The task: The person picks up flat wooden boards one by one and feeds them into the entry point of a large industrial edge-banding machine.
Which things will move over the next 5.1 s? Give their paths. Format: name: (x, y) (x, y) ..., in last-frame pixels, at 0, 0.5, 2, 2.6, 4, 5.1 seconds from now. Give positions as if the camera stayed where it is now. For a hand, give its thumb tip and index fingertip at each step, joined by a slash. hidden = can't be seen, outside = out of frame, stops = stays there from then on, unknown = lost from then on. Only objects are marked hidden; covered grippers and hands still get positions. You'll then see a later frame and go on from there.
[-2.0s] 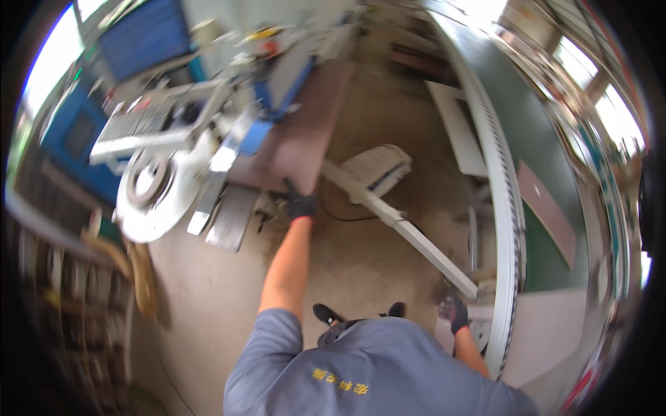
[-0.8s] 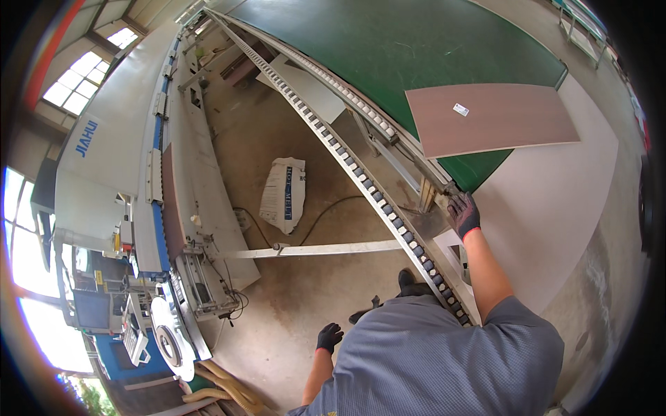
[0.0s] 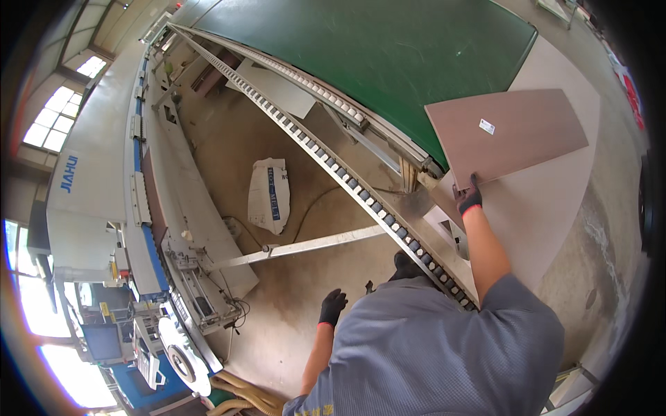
brown wooden board: (507, 133) (452, 213) (233, 353) (235, 396) (219, 344) (200, 303)
left hand: (344, 298)/(344, 291) (406, 238)/(412, 231) (262, 415)/(265, 414) outside (281, 394)/(289, 394) (223, 338)/(235, 333)
right hand: (474, 173)/(465, 173) (428, 272)/(418, 270) (243, 259)/(244, 264) (236, 331)/(243, 333) (214, 309)/(219, 304) (317, 266)/(325, 267)

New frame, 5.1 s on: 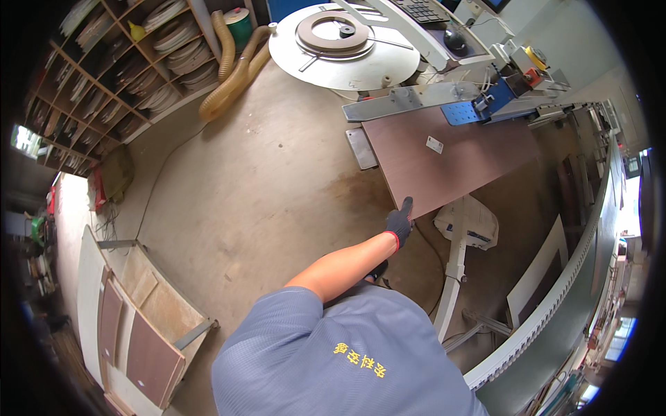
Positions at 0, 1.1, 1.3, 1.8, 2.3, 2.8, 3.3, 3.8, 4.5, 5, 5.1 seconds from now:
left hand: (410, 195)/(410, 218) (364, 256)/(369, 253) (311, 292)/(302, 292) (352, 306)/(353, 303) (344, 317)/(342, 310) (363, 321)/(363, 314) stops
right hand: (426, 317)/(422, 324) (387, 372)/(385, 375) (411, 371)/(408, 371) (459, 394)/(459, 390) (420, 406)/(415, 405) stops

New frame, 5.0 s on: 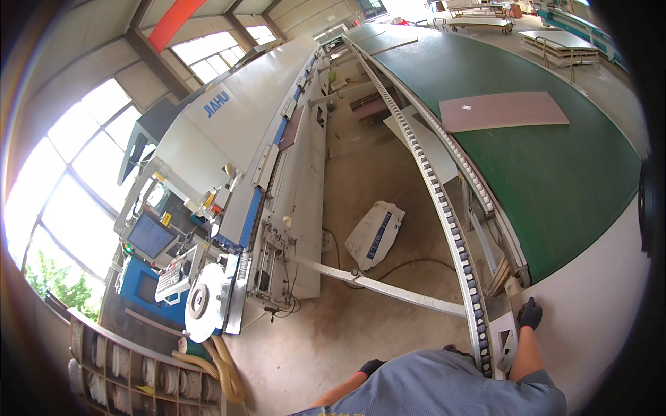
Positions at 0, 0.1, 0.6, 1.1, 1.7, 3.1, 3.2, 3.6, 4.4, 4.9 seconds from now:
brown wooden board: (503, 110) (503, 110) (503, 110) (503, 110) (503, 110) (587, 249) (591, 260) (563, 285) (443, 322) (323, 311)
left hand: (382, 364)/(383, 362) (382, 364)/(382, 362) (383, 365)/(383, 362) (383, 365)/(383, 364) (382, 366)/(383, 364) (401, 366)/(399, 364) (407, 358)/(405, 355) (488, 308)/(492, 312) (373, 328)/(385, 327) (258, 341)/(266, 348)
right hand: (532, 297)/(524, 308) (532, 296)/(523, 307) (532, 297)/(524, 307) (532, 296)/(523, 307) (542, 278)/(534, 282) (560, 293)/(552, 290) (565, 298)/(556, 293) (530, 329)/(519, 327) (461, 361)/(450, 350) (424, 316)/(412, 313)

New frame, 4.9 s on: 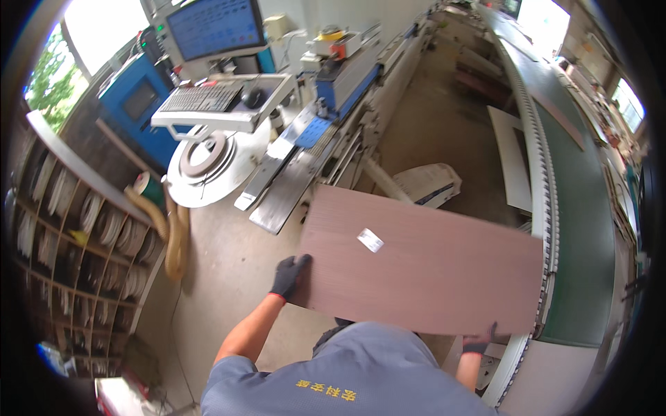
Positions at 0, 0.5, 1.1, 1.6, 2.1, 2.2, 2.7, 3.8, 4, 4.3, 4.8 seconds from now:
brown wooden board: (421, 265) (286, 272) (268, 256) (293, 212) (322, 186) (322, 186) (335, 184) (376, 134) (377, 131) (423, 50) (423, 50)
left hand: (306, 260)/(304, 269) (241, 386)/(251, 385) (236, 367)/(246, 366) (264, 354)/(284, 360) (281, 316)/(302, 325) (285, 309)/(305, 318) (307, 262)/(325, 269) (364, 175)/(381, 183) (368, 166)/(380, 178) (357, 226)/(359, 243) (340, 330)/(340, 340)
right hand: (494, 318)/(484, 309) (376, 246)/(364, 248) (335, 251)/(329, 256) (347, 222)/(343, 226) (363, 188)/(360, 192) (365, 182)/(364, 188) (389, 184)/(382, 186) (447, 319)/(446, 325) (449, 331)/(447, 337) (470, 334)/(466, 340) (546, 301)/(543, 297)

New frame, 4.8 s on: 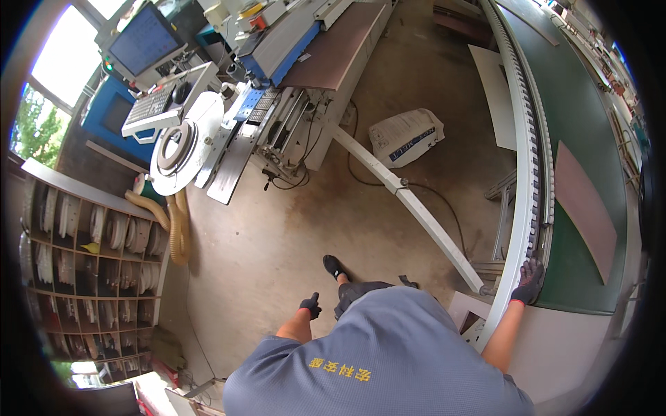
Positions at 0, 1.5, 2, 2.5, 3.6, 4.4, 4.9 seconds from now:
brown wooden board: (586, 208) (565, 299) (564, 315) (520, 321) (313, 202) (240, 237) (245, 216)
left hand: (318, 291)/(321, 301) (376, 301)/(375, 289) (449, 278)/(437, 281) (484, 323)/(489, 320) (214, 249)/(219, 257) (221, 349)/(230, 347) (225, 331)/(235, 327)
right hand: (540, 266)/(538, 261) (535, 313)/(529, 305) (536, 329)/(533, 320) (468, 341)/(464, 328) (424, 220)/(406, 209) (299, 198)/(295, 205) (282, 205)/(288, 209)

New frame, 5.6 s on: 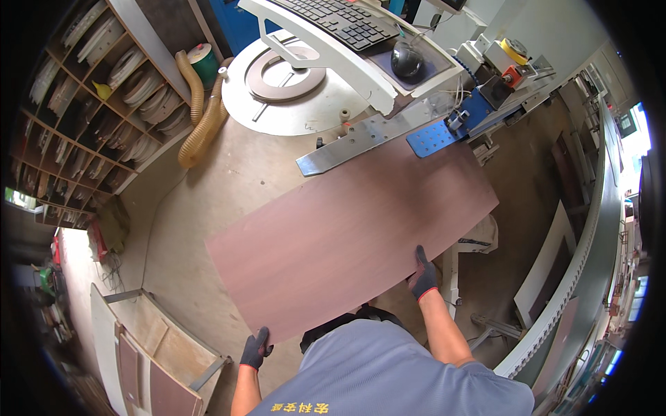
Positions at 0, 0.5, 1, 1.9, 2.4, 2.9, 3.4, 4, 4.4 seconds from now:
brown wooden board: (359, 229) (383, 217) (410, 203) (456, 173) (557, 166) stops
brown wooden board: (557, 338) (557, 338) (557, 338) (557, 338) (557, 338) (557, 338) outside outside outside
left hand: (265, 328)/(269, 340) (307, 307)/(311, 318) (359, 277)/(362, 292) (433, 225)/(434, 239) (377, 279)/(372, 288) (333, 332)/(343, 321) (379, 351)/(371, 347) outside outside
right hand: (419, 247)/(413, 244) (454, 219)/(443, 219) (431, 285)/(428, 285) (412, 375)/(408, 374) outside outside outside outside outside

